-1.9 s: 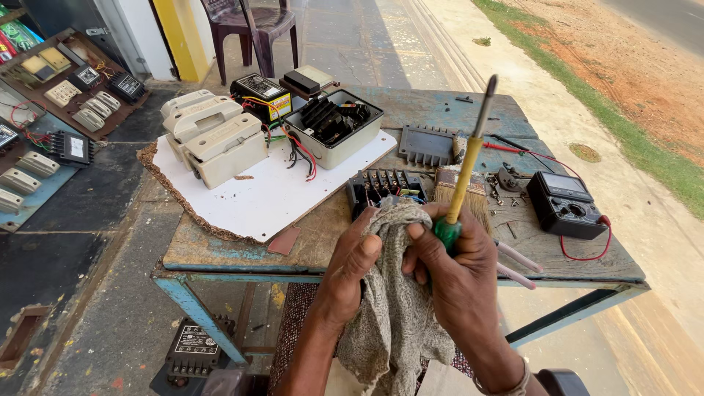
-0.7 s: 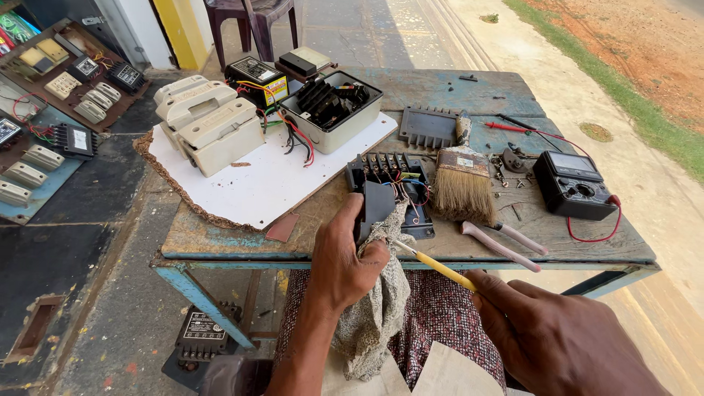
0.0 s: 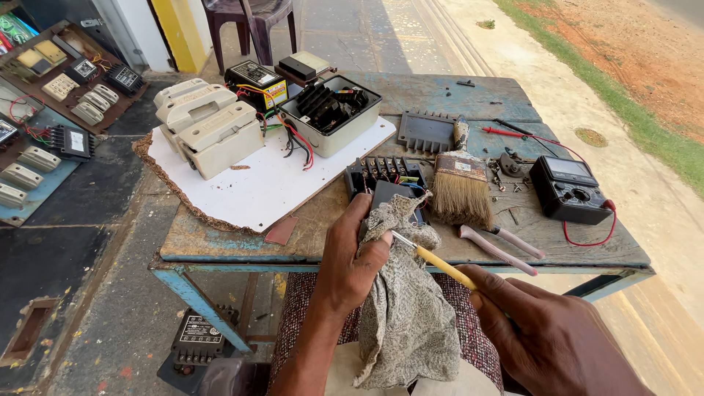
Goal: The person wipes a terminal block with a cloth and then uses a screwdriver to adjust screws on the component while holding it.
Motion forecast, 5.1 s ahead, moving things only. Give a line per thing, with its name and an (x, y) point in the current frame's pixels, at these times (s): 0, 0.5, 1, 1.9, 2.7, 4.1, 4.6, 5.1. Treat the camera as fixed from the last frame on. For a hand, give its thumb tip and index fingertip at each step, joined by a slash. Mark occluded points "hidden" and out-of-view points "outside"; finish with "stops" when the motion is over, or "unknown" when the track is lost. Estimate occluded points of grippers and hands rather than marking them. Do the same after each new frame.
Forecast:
yellow screwdriver with green handle: (453, 273) (449, 283) (458, 280) (448, 293) (425, 280) (396, 216) (423, 200) (401, 236)
grey cleaning cloth: (405, 306) (388, 300) (384, 323) (409, 296) (400, 305) (389, 318) (414, 288) (394, 319)
dark plastic terminal block cover: (387, 207) (392, 221) (394, 232) (373, 204) (366, 206) (384, 215) (377, 232) (374, 240)
left hand: (387, 237)/(380, 199) (380, 255)/(380, 230) (380, 269)/(374, 242) (414, 219)/(383, 205) (414, 221)/(370, 220) (371, 203)/(380, 233) (339, 203)/(381, 209) (357, 222)/(376, 228)
right hand: (476, 309)/(467, 276) (483, 318)/(474, 280) (501, 316)/(479, 274) (477, 334)/(472, 287) (438, 315)/(440, 278) (388, 257)/(402, 242) (422, 249)/(424, 217) (425, 266)/(416, 227)

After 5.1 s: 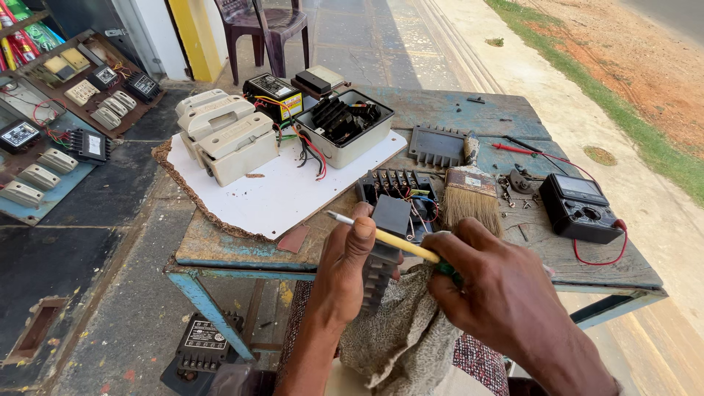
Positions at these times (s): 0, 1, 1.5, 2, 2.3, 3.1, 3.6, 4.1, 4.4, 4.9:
yellow screwdriver with green handle: (409, 247) (431, 227) (378, 238) (409, 210) (397, 210) (366, 250) (406, 205) (446, 243) (439, 266) (412, 288)
grey cleaning cloth: (401, 330) (443, 333) (403, 332) (399, 307) (400, 328) (384, 339) (384, 321) (368, 296) (373, 303) (365, 325)
dark plastic terminal block cover: (383, 251) (383, 252) (381, 227) (373, 255) (370, 253) (334, 238) (351, 207) (320, 200) (327, 197) (338, 202)
left hand: (368, 233)/(384, 238) (361, 229)/(396, 222) (357, 208)/(382, 207) (342, 207)/(359, 195) (335, 204)/(354, 199) (328, 206)/(349, 203) (381, 233)/(379, 197) (357, 235)/(349, 191) (364, 244)/(348, 187) (377, 218)/(367, 201)
right hand: (433, 278)/(424, 239) (445, 264)/(442, 233) (395, 267)/(402, 242) (403, 246)/(414, 224) (407, 236)/(414, 217) (377, 274)/(378, 249) (389, 250)/(392, 221) (466, 263)/(456, 232) (470, 303)/(448, 257) (451, 329)/(420, 278)

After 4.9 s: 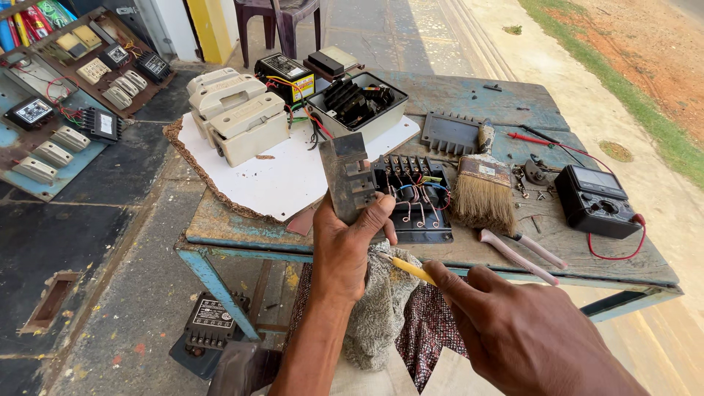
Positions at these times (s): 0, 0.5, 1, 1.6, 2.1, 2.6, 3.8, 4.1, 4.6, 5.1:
yellow screwdriver with green handle: (422, 275) (399, 271) (407, 273) (392, 266) (405, 287) (328, 328) (438, 191) (495, 159) (457, 172) (396, 207)
grey cleaning cloth: (380, 306) (382, 296) (363, 301) (364, 301) (351, 307) (351, 307) (379, 289) (414, 260) (393, 249) (350, 246)
dark plastic terminal block cover: (352, 185) (308, 189) (338, 180) (342, 178) (326, 194) (308, 192) (330, 197) (343, 203) (346, 201) (332, 193)
left hand: (391, 202)/(381, 185) (361, 190)/(321, 173) (379, 214)/(357, 167) (378, 204)/(358, 176) (349, 191)/(344, 160) (276, 177)/(311, 163) (323, 187)/(338, 168) (315, 191)/(352, 179) (321, 193)/(336, 167) (308, 199)/(348, 191)
right hand: (462, 317)/(431, 265) (435, 315)/(416, 255) (448, 319)/(420, 266) (432, 315)/(413, 259) (428, 314)/(423, 296) (336, 339)/(328, 315) (397, 217)/(398, 196) (441, 196)/(454, 177) (418, 193)/(419, 171) (387, 229)/(393, 212)

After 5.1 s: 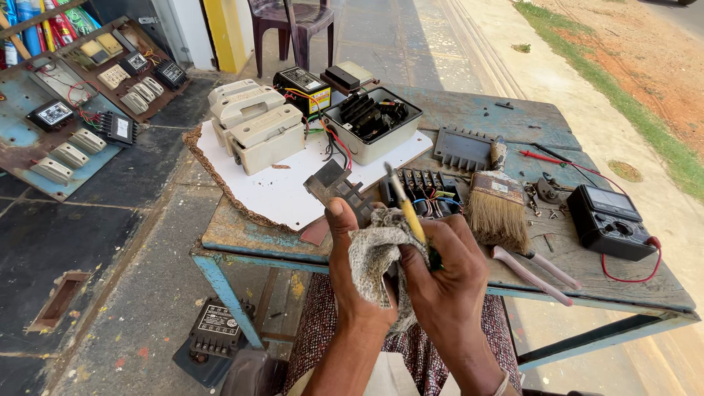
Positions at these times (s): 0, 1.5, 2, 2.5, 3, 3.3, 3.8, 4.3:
yellow screwdriver with green handle: (414, 223) (494, 223) (440, 225) (405, 275) (405, 293) (403, 310) (508, 268) (406, 272)
grey cleaning cloth: (383, 262) (436, 291) (406, 294) (412, 314) (423, 317) (426, 294) (446, 319) (413, 304)
dark plastic terminal block cover: (350, 207) (353, 215) (349, 212) (358, 211) (371, 212) (372, 214) (371, 215) (366, 203)
left hand: (327, 212)/(364, 205) (306, 222)/(352, 179) (338, 240)/(338, 198) (332, 225)/(371, 211) (344, 226)/(342, 202) (344, 220)/(362, 200) (336, 221)/(382, 208) (346, 227)/(357, 197)
right hand: (404, 244)/(410, 228) (462, 246)/(451, 227) (405, 237)/(412, 223) (405, 273)/(405, 238) (406, 291)/(402, 249) (402, 302)/(397, 265) (456, 258)/(467, 238) (410, 268)/(408, 241)

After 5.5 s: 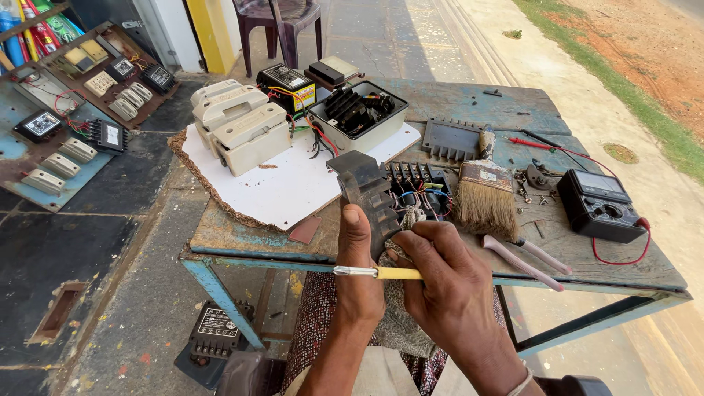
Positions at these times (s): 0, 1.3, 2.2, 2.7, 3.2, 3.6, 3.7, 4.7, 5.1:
yellow screwdriver with green handle: (399, 273) (399, 282) (489, 248) (424, 261) (454, 251) (430, 273) (429, 282) (426, 273) (437, 291)
grey cleaning cloth: (400, 314) (399, 307) (420, 309) (422, 306) (431, 306) (427, 306) (427, 308) (419, 300) (435, 308)
dark plastic terminal block cover: (368, 204) (384, 200) (401, 221) (405, 209) (412, 219) (416, 211) (418, 212) (415, 210) (421, 227)
left hand: (344, 220)/(371, 193) (363, 208)/(390, 189) (378, 214)/(388, 195) (391, 214)/(411, 205) (391, 215)/(405, 195) (402, 220)/(422, 209) (407, 218)/(425, 211) (400, 221)/(424, 207) (398, 223)/(427, 215)
right hand: (411, 266)/(403, 235) (407, 268)/(394, 240) (444, 248)/(442, 235) (437, 250)/(428, 225) (451, 240)/(446, 217) (439, 254)/(435, 229) (436, 257)/(432, 231) (427, 256)/(427, 233) (442, 272)/(432, 245)

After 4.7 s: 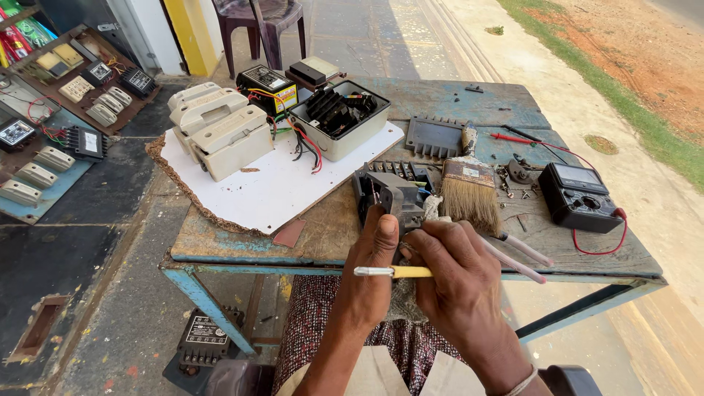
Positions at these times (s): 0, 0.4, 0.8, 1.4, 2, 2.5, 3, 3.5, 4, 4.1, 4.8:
yellow screwdriver with green handle: (411, 272) (422, 290) (522, 245) (429, 273) (429, 274) (432, 227) (404, 213) (390, 251) (405, 294) (467, 239) (457, 233)
grey cleaning cloth: (405, 299) (421, 306) (450, 292) (421, 300) (416, 301) (424, 306) (419, 317) (403, 338) (391, 326) (414, 310) (426, 294)
dark plastic terminal block cover: (398, 209) (406, 226) (406, 238) (408, 213) (406, 209) (404, 207) (393, 205) (388, 205) (384, 227) (387, 236) (402, 239)
left hand: (383, 221)/(408, 206) (382, 223)/(412, 213) (375, 226)/(388, 215) (401, 221)/(419, 217) (393, 221)/(414, 213) (401, 228)/(424, 223) (393, 233)/(420, 212) (373, 223)/(409, 218) (346, 221)/(396, 215) (343, 214)/(400, 212) (384, 214)/(413, 203)
right hand: (412, 255)/(411, 232) (428, 270)/(417, 244) (468, 230)/(481, 214) (427, 249)/(428, 228) (422, 247)/(424, 229) (427, 221)/(432, 203) (404, 212)/(411, 196) (392, 236)/(393, 216) (405, 278)/(402, 256) (433, 244)/(435, 227) (433, 223)/(429, 208)

